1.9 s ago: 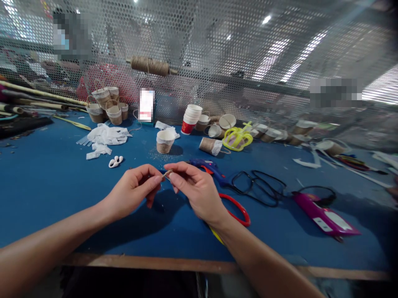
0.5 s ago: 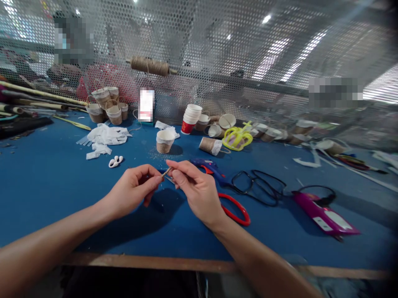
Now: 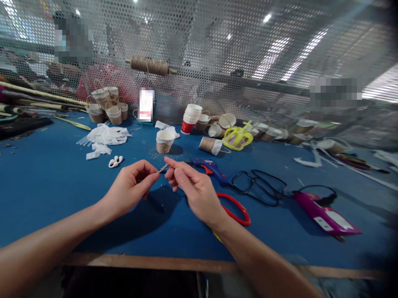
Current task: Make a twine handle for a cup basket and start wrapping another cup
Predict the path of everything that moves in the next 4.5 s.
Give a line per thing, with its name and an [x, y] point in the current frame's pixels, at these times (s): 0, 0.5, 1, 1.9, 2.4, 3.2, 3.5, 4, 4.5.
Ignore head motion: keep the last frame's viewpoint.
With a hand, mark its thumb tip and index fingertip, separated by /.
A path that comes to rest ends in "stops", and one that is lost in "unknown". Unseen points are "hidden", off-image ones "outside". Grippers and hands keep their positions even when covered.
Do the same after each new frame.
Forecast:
short piece of jute twine: [162, 169] [162, 170] [165, 176] [166, 176] [166, 179] [167, 181] [164, 175] [164, 167] [164, 167]
left hand: [160, 174]/[156, 179] [158, 174]/[154, 178] [160, 179]/[157, 184] [159, 179]/[161, 183] [160, 180]/[160, 184] [161, 179]/[161, 186] [156, 176]/[157, 176] [153, 166]/[154, 171] [152, 166]/[152, 167]
right hand: [174, 170]/[162, 159] [177, 166]/[163, 161] [169, 173]/[170, 176] [176, 166]/[174, 181] [173, 164]/[174, 185] [170, 168]/[178, 189] [173, 166]/[177, 184] [180, 157]/[175, 164] [176, 159]/[177, 173]

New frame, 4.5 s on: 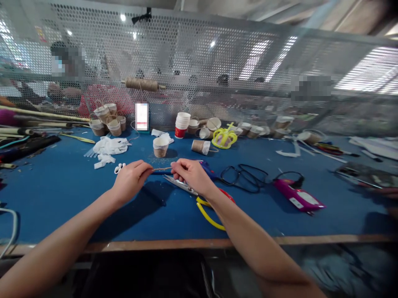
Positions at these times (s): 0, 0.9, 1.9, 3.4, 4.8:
left hand: [152, 169]/[152, 170] [151, 168]/[152, 169] [153, 171]/[156, 168] [156, 174]/[153, 177] [161, 172]/[157, 177]
right hand: [170, 161]/[173, 173] [170, 161]/[173, 173] [163, 172]/[164, 169] [159, 171]/[162, 173] [169, 164]/[172, 158]

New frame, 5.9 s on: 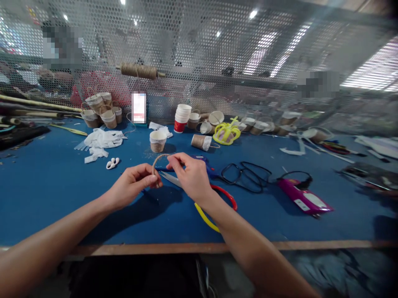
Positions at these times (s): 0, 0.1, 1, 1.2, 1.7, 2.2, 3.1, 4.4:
short piece of jute twine: [160, 156] [159, 153] [157, 149] [159, 154] [162, 171] [160, 174] [162, 178] [154, 178]
left hand: [159, 176]/[159, 180] [156, 173]/[157, 177] [152, 167]/[151, 171] [154, 170]/[152, 177] [157, 174]/[164, 170] [159, 172]/[154, 185] [163, 177]/[159, 188] [143, 159]/[148, 164]
right hand: [168, 158]/[167, 162] [169, 159]/[167, 156] [169, 156]/[166, 161] [172, 153]/[170, 164] [161, 166]/[161, 179] [161, 166]/[162, 180] [161, 169]/[167, 179] [170, 162]/[161, 169]

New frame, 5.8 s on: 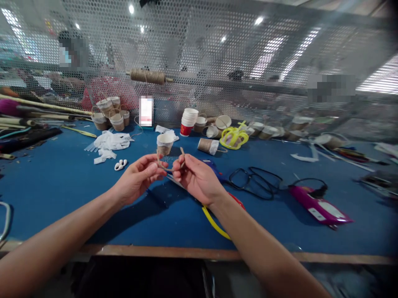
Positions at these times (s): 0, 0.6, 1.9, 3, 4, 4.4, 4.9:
short piece of jute twine: [169, 171] [165, 155] [166, 132] [171, 141] [167, 182] [171, 184] [170, 169]
left hand: [159, 165]/[161, 158] [157, 161]/[158, 160] [160, 136]/[162, 137] [164, 152]/[158, 159] [165, 187]/[163, 198] [165, 179]/[160, 191] [159, 181]/[160, 185]
right hand: [183, 154]/[181, 161] [176, 160]/[174, 157] [173, 138]/[170, 136] [173, 145]/[174, 139] [165, 171]/[169, 183] [164, 168]/[168, 184] [177, 160]/[168, 178]

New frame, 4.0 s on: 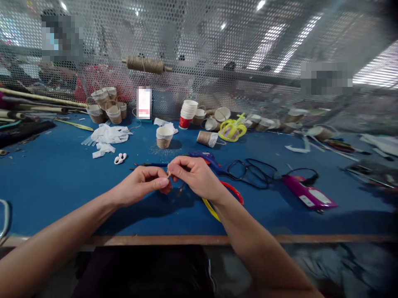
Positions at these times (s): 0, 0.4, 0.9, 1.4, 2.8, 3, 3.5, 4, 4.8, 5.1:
short piece of jute twine: [170, 175] [174, 176] [173, 162] [166, 174] [167, 176] [167, 172] [165, 156] [166, 159] [152, 163] [151, 160]
left hand: [169, 180]/[166, 190] [168, 172]/[163, 183] [162, 174]/[163, 178] [158, 178]/[163, 185] [161, 185]/[161, 187] [159, 180]/[160, 184] [156, 165]/[157, 170] [160, 169]/[159, 172] [153, 161]/[154, 162] [151, 159]/[151, 160]
right hand: [168, 164]/[171, 176] [167, 161]/[170, 177] [180, 152]/[171, 171] [175, 168]/[171, 182] [180, 178]/[176, 187] [178, 174]/[176, 184] [178, 158]/[172, 167] [175, 163]/[180, 172] [214, 143]/[210, 149] [207, 161]/[210, 159]

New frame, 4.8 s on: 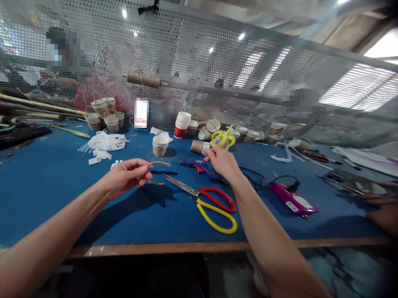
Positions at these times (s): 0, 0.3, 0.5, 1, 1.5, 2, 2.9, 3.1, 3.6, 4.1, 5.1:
short piece of jute twine: [149, 170] [148, 167] [146, 165] [149, 175] [150, 179] [152, 178] [156, 169] [156, 169] [154, 165] stops
blue hot glue gun: [203, 167] [203, 167] [203, 167] [203, 167] [203, 167] [203, 167] [200, 167] [200, 165] [202, 156] [196, 174] [197, 174]
left hand: [150, 167]/[151, 168] [148, 165]/[148, 167] [147, 163]/[146, 165] [148, 160]/[154, 170] [152, 165]/[155, 168] [154, 164]/[155, 174] [156, 174]/[159, 178] [153, 172]/[159, 175] [155, 169]/[158, 171] [152, 171]/[157, 174] [152, 172]/[157, 176]
right hand: [207, 152]/[203, 158] [201, 169]/[204, 167] [203, 163]/[203, 164] [163, 174]/[165, 178] [162, 175]/[163, 176] [163, 178]/[161, 181] [201, 173]/[207, 173] [200, 172]/[204, 170] [189, 165]/[187, 165] [181, 181]/[187, 184] [183, 182]/[189, 186]

